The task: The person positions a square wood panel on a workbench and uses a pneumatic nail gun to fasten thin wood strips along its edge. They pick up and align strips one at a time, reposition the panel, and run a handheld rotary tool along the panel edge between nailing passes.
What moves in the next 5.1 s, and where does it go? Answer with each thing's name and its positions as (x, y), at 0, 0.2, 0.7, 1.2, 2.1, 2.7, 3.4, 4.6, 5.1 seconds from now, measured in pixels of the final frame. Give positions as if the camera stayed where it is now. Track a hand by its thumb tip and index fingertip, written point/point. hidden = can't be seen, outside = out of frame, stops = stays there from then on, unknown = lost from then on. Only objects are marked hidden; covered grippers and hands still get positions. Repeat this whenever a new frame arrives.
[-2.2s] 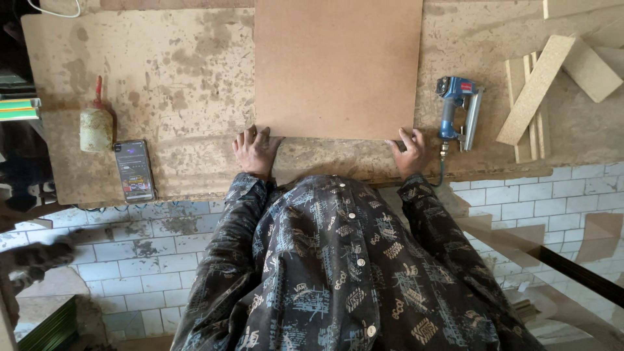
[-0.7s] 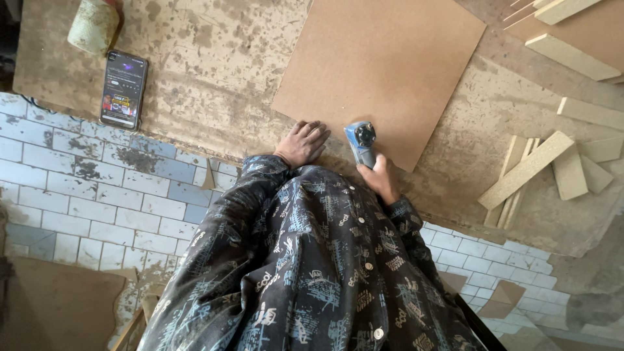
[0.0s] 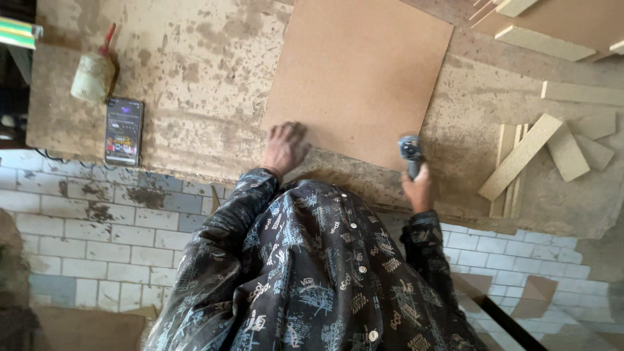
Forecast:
square brown wood panel: (359, 76) (362, 79) (307, 68) (332, 49) (327, 43) (323, 44) (319, 78) stops
blue pneumatic nail gun: (411, 156) (442, 158) (446, 161) (446, 161) (446, 161) (446, 161) (446, 161) (449, 155) (322, 154)
thin pale wood strip: (521, 157) (521, 157) (521, 157) (518, 150) (333, 158) (318, 148) (315, 157) hidden hidden
left hand: (309, 140)/(304, 121) (285, 100)/(265, 85) (278, 150)/(273, 157) (376, 128)/(376, 138) (248, 107)/(231, 95) (261, 101)/(242, 83) (265, 155)/(247, 134) (290, 170)/(290, 148) (287, 168)/(291, 152)
right hand: (402, 167)/(422, 154) (427, 169)/(446, 157) (381, 148)/(395, 127) (493, 176)/(519, 174) (365, 177)/(366, 158) (370, 124)/(397, 98) (365, 158)/(378, 144) (430, 166)/(459, 150) (324, 169)/(334, 167)

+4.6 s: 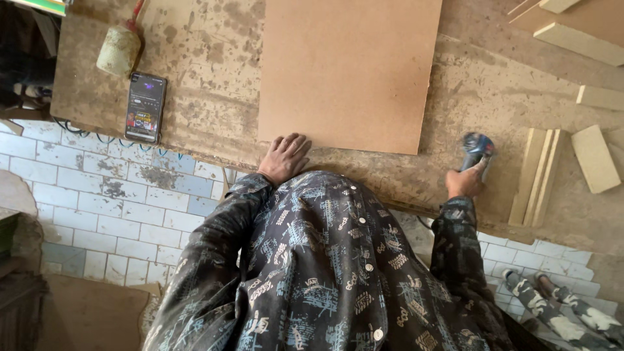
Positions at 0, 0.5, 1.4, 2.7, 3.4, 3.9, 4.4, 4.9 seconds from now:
square brown wood panel: (349, 66) (350, 65) (352, 58) (401, 49) (392, 38) (386, 47) (385, 57) (384, 65)
blue pneumatic nail gun: (475, 156) (342, 146) (413, 145) (472, 151) stops
thin wood strip with red print: (551, 179) (551, 179) (551, 179) (560, 176) (548, 140) (351, 128) (352, 134) hidden
left hand: (308, 160)/(310, 137) (305, 158)/(311, 141) (294, 134)/(282, 116) (390, 130)/(382, 130) (325, 105)/(308, 82) (296, 89)/(287, 67) (294, 102)/(288, 81) (302, 119)/(293, 101)
right hand: (455, 166)/(487, 152) (344, 161)/(354, 160) (409, 155)/(423, 146) (564, 188)/(566, 185) (510, 162)/(541, 153) (382, 140)/(400, 119) (399, 151)/(428, 130) (400, 149)/(423, 139)

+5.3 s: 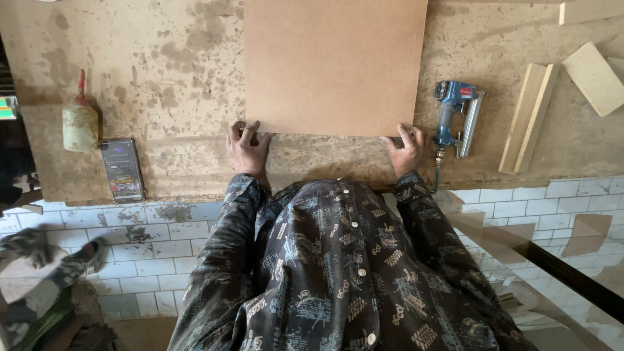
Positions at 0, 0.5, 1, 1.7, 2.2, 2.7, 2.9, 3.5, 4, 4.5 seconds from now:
square brown wood panel: (333, 53) (331, 52) (331, 46) (332, 49) (332, 40) (302, 49) (278, 54) (301, 16) (303, 26) (303, 32)
blue pneumatic nail gun: (455, 113) (454, 112) (366, 130) (361, 133) (442, 96) (464, 104) stops
thin pale wood strip: (539, 118) (539, 118) (539, 118) (539, 118) (539, 118) (539, 118) (539, 118) (492, 94) (303, 125) (307, 125)
left hand: (270, 135)/(257, 121) (280, 132)/(265, 114) (308, 142)/(306, 125) (306, 142)/(305, 126) (268, 94)/(245, 80) (261, 133)/(261, 144) (298, 148)/(302, 154) (323, 111)/(325, 116) (271, 144)/(262, 131) (243, 111)/(223, 98)
right hand: (379, 133)/(399, 117) (420, 123)/(455, 101) (358, 147)/(364, 137) (358, 150)/(368, 146) (428, 114)/(457, 92) (382, 122)/(414, 91) (499, 111)/(537, 106) (472, 134)/(471, 126) (338, 136)/(349, 98) (360, 122)/(379, 92)

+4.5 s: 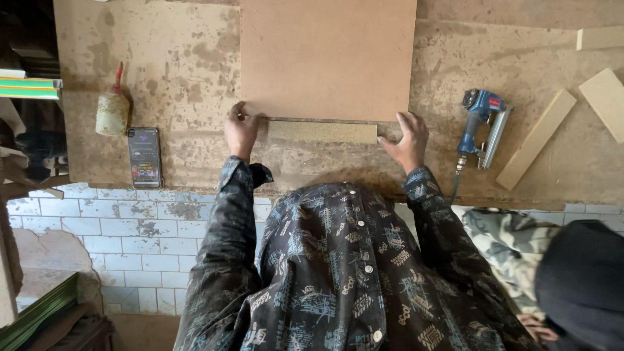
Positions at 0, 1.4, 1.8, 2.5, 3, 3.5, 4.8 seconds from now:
square brown wood panel: (327, 43) (328, 59) (329, 55) (336, 55) (326, 52) (326, 50) (595, 64)
blue pneumatic nail gun: (481, 123) (485, 121) (475, 122) (357, 131) (387, 124) (470, 128) (470, 128)
left hand: (263, 113)/(245, 101) (285, 141)/(270, 123) (303, 148)/(305, 133) (305, 148)/(306, 132) (296, 141)/(296, 127) (255, 103)/(251, 103) (508, 129)/(517, 97)
right hand: (375, 132)/(396, 104) (448, 133)/(484, 112) (447, 125)/(463, 123) (356, 150)/(367, 146) (383, 140)/(397, 131) (372, 139)/(365, 144) outside

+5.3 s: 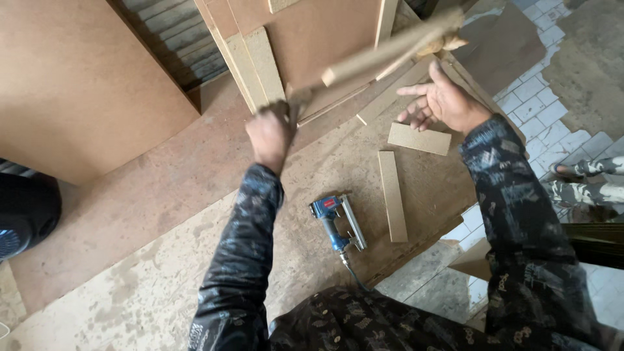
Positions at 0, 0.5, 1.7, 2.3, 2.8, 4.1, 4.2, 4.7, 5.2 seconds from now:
square brown wood panel: (366, 64) (319, 56) stops
left hand: (297, 104)/(286, 115) (316, 161)/(314, 154) (350, 227)/(350, 221) (337, 227)/(344, 215) (336, 208)/(335, 203) (350, 260)/(348, 240) (350, 261)/(347, 240) (341, 253)/(336, 233) (332, 253)/(323, 236)
right hand: (438, 66)/(400, 91) (440, 155)/(355, 141) (437, 284)/(357, 194) (409, 277)/(344, 197) (424, 263)/(347, 201) (427, 324)/(356, 229) (422, 325)/(353, 229) (386, 331)/(343, 235) (368, 333)/(326, 237)

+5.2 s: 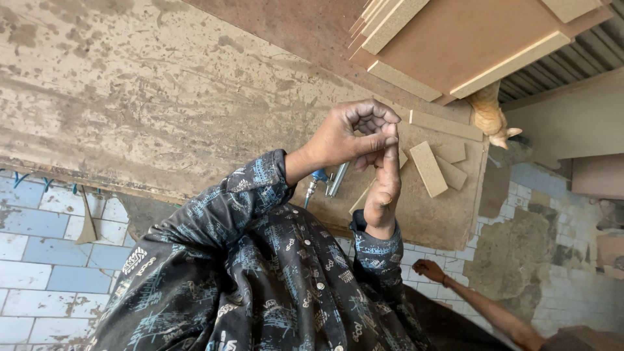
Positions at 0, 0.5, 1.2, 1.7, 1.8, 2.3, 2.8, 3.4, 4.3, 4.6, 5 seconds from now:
left hand: (391, 138)/(394, 122) (376, 119)/(381, 107) (371, 125)/(373, 115) (364, 127)/(365, 115) (362, 128)/(364, 116) (360, 130)/(365, 118) (352, 140)/(363, 126) (360, 139)/(370, 124) (352, 139)/(362, 123) (353, 144)/(359, 131) (358, 138)/(363, 123)
right hand: (387, 205)/(393, 126) (399, 192)/(379, 113) (380, 134)/(378, 119) (378, 131)/(373, 119) (377, 131)/(372, 120) (372, 138)/(368, 123) (371, 148)/(365, 122) (365, 150)/(358, 128) (358, 152)/(365, 124) (353, 156)/(352, 139) (349, 152)/(351, 138)

